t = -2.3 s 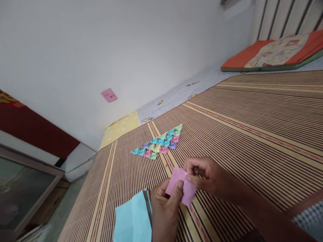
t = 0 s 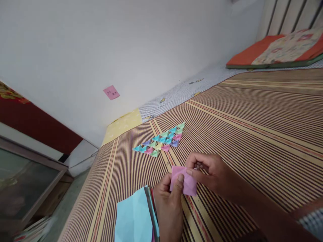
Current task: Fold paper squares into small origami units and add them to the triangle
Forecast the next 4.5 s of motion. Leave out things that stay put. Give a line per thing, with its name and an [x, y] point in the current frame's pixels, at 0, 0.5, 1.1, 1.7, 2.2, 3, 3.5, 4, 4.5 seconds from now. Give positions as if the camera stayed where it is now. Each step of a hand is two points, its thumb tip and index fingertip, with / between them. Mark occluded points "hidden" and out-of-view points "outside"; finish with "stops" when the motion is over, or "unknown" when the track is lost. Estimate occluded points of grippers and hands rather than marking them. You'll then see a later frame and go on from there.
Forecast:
folded pink origami paper: [184, 181] [185, 181] [177, 177] [180, 179] [175, 178] [180, 177] [178, 178] [175, 176] [191, 183]
left hand: [182, 173]/[185, 186] [183, 174]/[186, 184] [175, 173]/[177, 175] [176, 174]/[179, 175] [171, 173]/[173, 171] [176, 174]/[178, 174] [176, 173]/[178, 175] [170, 173]/[173, 173] [189, 175]/[192, 181]
right hand: [187, 170]/[192, 175] [187, 170]/[190, 173] [178, 182]/[177, 178] [178, 182]/[178, 180] [186, 185]/[196, 187] [184, 160]/[194, 175] [185, 182]/[185, 183] [188, 179]/[193, 187] [185, 178]/[183, 176]

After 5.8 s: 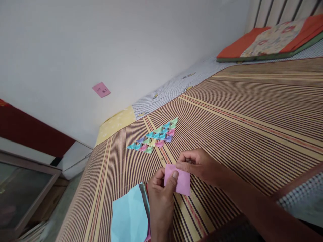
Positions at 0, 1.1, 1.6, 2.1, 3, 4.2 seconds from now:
folded pink origami paper: [178, 179] [171, 174] [171, 174] [168, 174] [179, 181] [180, 181]
left hand: [177, 170]/[177, 173] [169, 169]/[171, 170] [169, 169]/[170, 173] [165, 168]/[167, 170] [178, 171]/[180, 176] [184, 174]/[180, 175]
right hand: [177, 168]/[183, 172] [175, 171]/[182, 176] [174, 179]/[178, 184] [180, 185]/[186, 188] [178, 172]/[187, 176] [177, 161]/[182, 167]

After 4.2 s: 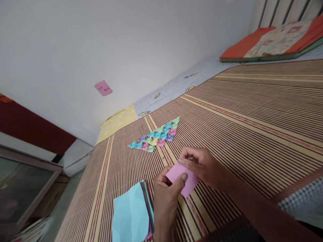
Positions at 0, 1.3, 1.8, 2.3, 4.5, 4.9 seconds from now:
folded pink origami paper: [182, 179] [168, 168] [186, 193] outside [147, 175] [155, 166]
left hand: [186, 173]/[182, 174] [172, 166]/[169, 159] [193, 191]/[191, 179] outside [155, 178]/[156, 175] [158, 165]/[159, 162]
right hand: [180, 160]/[184, 166] [177, 170]/[191, 177] [178, 180]/[188, 188] outside [142, 215]/[126, 226] [165, 147]/[161, 146]

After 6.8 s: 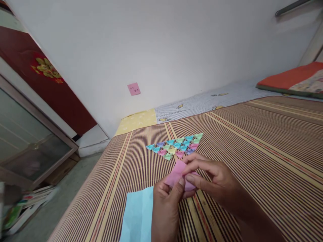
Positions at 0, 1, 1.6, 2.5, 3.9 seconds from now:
folded pink origami paper: [180, 176] [177, 170] [175, 170] [157, 169] [159, 169]
left hand: [185, 175]/[188, 171] [177, 177]/[174, 180] [183, 176]/[176, 176] [166, 170]/[162, 170] [162, 169]/[163, 169]
right hand: [186, 174]/[185, 179] [189, 178]/[182, 182] [189, 177]/[179, 180] [172, 172]/[171, 178] [170, 173]/[170, 178]

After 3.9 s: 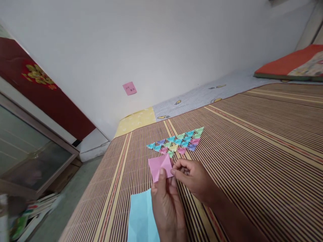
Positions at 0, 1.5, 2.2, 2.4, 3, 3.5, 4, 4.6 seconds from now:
folded pink origami paper: [161, 168] [165, 165] [164, 165] [165, 165] [174, 167] [175, 168] [165, 166] [167, 165]
left hand: [165, 168]/[165, 168] [174, 167]/[171, 172] [176, 169]/[170, 170] [176, 169]/[169, 165] [182, 169]/[177, 164] [184, 171]/[178, 169] [178, 172]/[172, 174] [171, 169]/[168, 173]
right hand: [173, 171]/[173, 176] [174, 173]/[178, 174] [174, 173]/[180, 172] [174, 173]/[175, 167] [174, 165]/[175, 168] [180, 159]/[186, 173] [171, 172]/[178, 176] [174, 173]/[178, 176]

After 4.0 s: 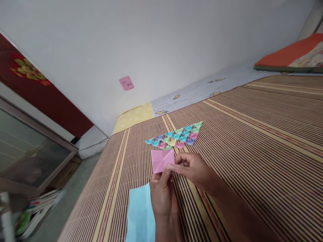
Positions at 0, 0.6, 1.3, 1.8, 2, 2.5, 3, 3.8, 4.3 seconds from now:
folded pink origami paper: [163, 161] [164, 160] [163, 160] [165, 157] [164, 158] [163, 163] [168, 162] [171, 159] [171, 161]
left hand: [176, 166]/[169, 169] [168, 163]/[165, 168] [165, 163]/[162, 164] [154, 161]/[160, 160] [162, 164]/[160, 164] [161, 165]/[158, 165] [165, 161]/[164, 162] stops
right hand: [168, 167]/[176, 170] [172, 168]/[176, 170] [171, 168]/[176, 171] [172, 165]/[177, 169] [172, 165]/[176, 169] [173, 170]/[176, 173] [175, 157]/[177, 162] [176, 159]/[178, 159] [179, 155]/[181, 163]

